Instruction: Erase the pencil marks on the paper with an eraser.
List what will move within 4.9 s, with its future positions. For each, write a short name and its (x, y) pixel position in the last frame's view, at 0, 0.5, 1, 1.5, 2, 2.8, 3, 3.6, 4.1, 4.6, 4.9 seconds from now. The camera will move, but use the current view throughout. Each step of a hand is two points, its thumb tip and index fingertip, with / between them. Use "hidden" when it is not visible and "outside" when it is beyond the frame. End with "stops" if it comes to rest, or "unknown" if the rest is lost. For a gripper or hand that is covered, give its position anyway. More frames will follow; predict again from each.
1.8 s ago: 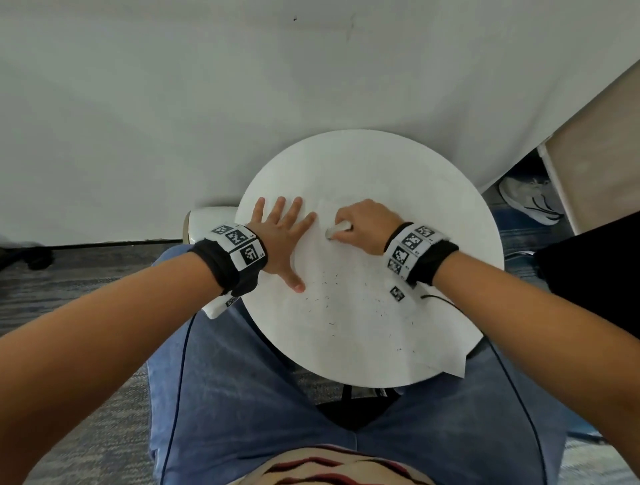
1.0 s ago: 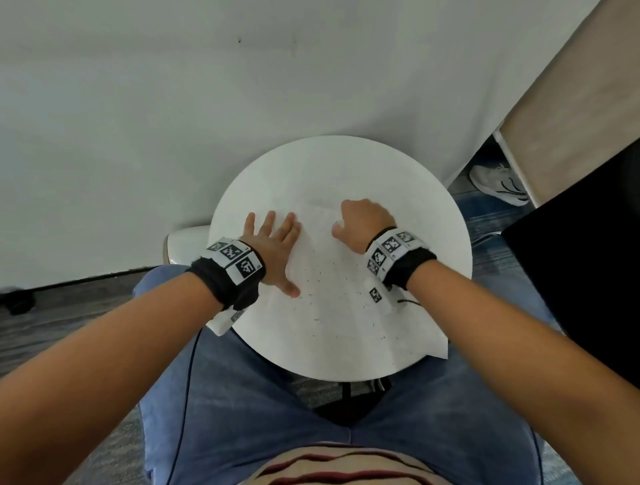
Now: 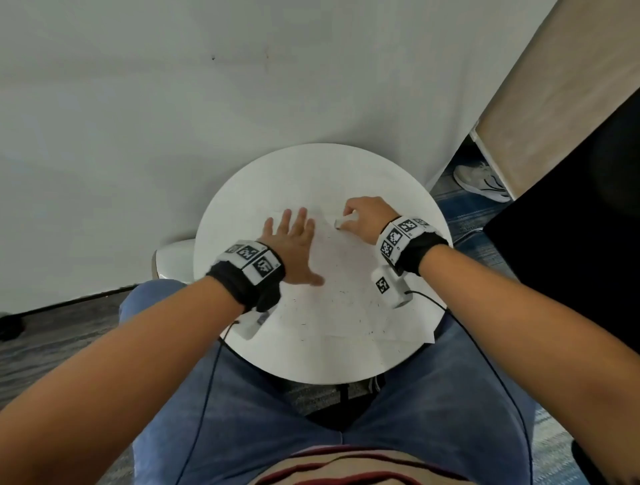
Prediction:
white eraser: (345, 220) (387, 213) (377, 221) (393, 238) (382, 262) (385, 273) (376, 305) (380, 263) (387, 229) (375, 251) (363, 267)
white sheet of paper: (328, 278) (328, 278) (328, 278) (315, 261) (308, 260) stops
left hand: (321, 282)/(307, 219) (346, 286)/(345, 230) (345, 287)/(349, 232) (324, 272)/(334, 222) (349, 309)/(362, 244) (347, 309)/(362, 243) (347, 309)/(362, 243) (346, 309)/(361, 243) (347, 309)/(357, 238) (341, 308)/(345, 229) (319, 315)/(324, 237)
right hand: (341, 224)/(347, 217) (382, 220)/(383, 214) (375, 227)/(376, 222) (388, 241)/(393, 233) (375, 265)/(384, 257) (374, 282)/(383, 273) (370, 311)/(378, 302) (375, 266)/(383, 256) (378, 236)/(387, 228) (365, 258)/(374, 249) (357, 271)/(364, 262)

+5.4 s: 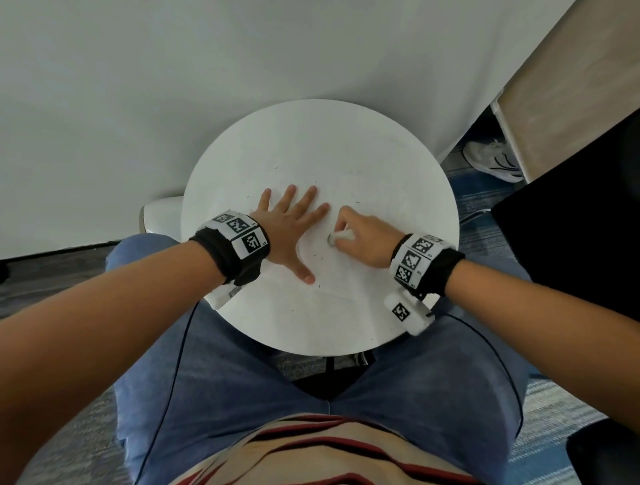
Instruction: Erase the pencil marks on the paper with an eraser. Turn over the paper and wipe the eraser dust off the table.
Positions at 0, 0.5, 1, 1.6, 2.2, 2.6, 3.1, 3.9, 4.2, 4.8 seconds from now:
white eraser: (340, 237) (322, 260) (321, 258) (306, 253) (307, 263) (311, 273) (326, 281) (398, 164) (400, 165) (403, 167)
left hand: (312, 284)/(324, 204) (314, 285)/(324, 203) (291, 278)/(311, 199) (293, 277)/(312, 199) (293, 277)/(313, 199) (293, 276)/(312, 198) (293, 277)/(311, 198) (294, 276)/(312, 198) (298, 273)/(313, 198) (280, 212)/(268, 162)
right hand: (330, 242)/(339, 234) (317, 261)/(323, 253) (315, 257)/(325, 250) (301, 249)/(307, 243) (301, 259)/(309, 251) (306, 273)/(314, 269) (318, 280)/(329, 272) (391, 161)/(405, 165) (382, 170)/(393, 164) (365, 210)/(379, 177)

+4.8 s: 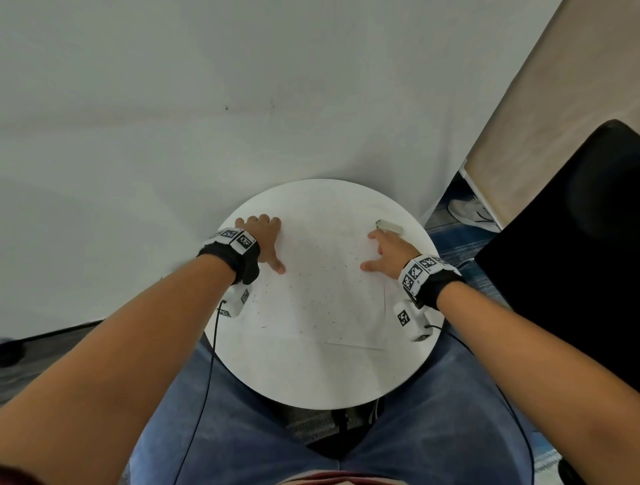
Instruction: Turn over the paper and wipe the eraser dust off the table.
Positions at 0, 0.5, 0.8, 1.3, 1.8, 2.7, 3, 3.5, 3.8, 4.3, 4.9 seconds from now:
white sheet of paper: (308, 285) (308, 286) (315, 277) (303, 234) (304, 233) (321, 222) (335, 209) (337, 208) (337, 211) (327, 197) (324, 204)
left hand: (287, 273)/(274, 231) (287, 273)/(279, 228) (274, 251)/(268, 217) (228, 186)/(233, 186) (228, 192)/(233, 191) (264, 177)/(251, 159) (253, 154)/(246, 155) (245, 161)/(238, 176) (274, 162)/(249, 133) (254, 198)/(253, 183) (264, 214)/(258, 222)
right hand: (361, 266)/(370, 237) (360, 269)/(369, 253) (358, 244)/(358, 232) (367, 211)/(363, 195) (362, 217)/(359, 209) (378, 208)/(372, 200) (396, 199)/(391, 190) (403, 196)/(398, 186) (398, 195)/(392, 186) (394, 193)/(389, 188) (384, 207)/(382, 202)

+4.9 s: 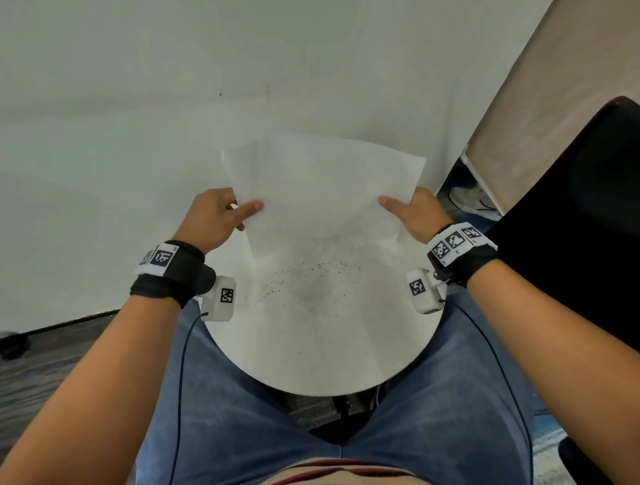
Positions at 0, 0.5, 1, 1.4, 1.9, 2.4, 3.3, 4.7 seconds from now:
white sheet of paper: (322, 190) (317, 188) (308, 193) (310, 193) (302, 184) (299, 180) (312, 196) (304, 212)
left hand: (261, 201)/(256, 210) (251, 195)/(246, 211) (252, 199)/(250, 211) (253, 198)/(251, 207) (244, 190)/(237, 202) (240, 184)/(237, 195) (246, 184)/(233, 196) (265, 199)/(250, 183)
right hand: (382, 193)/(381, 188) (372, 233)/(396, 213) (334, 283)/(369, 252) (304, 285)/(345, 252) (281, 306)/(309, 263) (264, 329)/(272, 276) (270, 331)/(265, 281) (335, 286)/(355, 247)

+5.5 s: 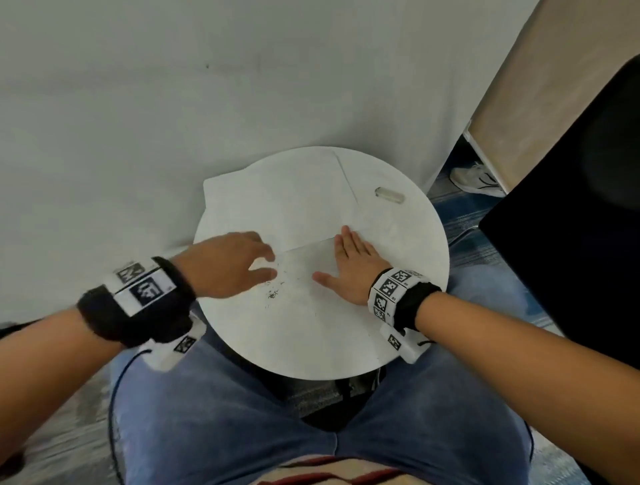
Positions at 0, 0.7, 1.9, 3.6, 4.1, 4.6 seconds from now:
white sheet of paper: (280, 205) (297, 189) (301, 191) stops
left hand: (278, 276)/(278, 264) (316, 211)/(323, 195) (296, 224)/(314, 210) unknown
right hand: (315, 273)/(339, 235) (327, 269)/(348, 229) (303, 288)/(331, 246) (321, 267)/(365, 241) (282, 384)/(256, 338) unknown

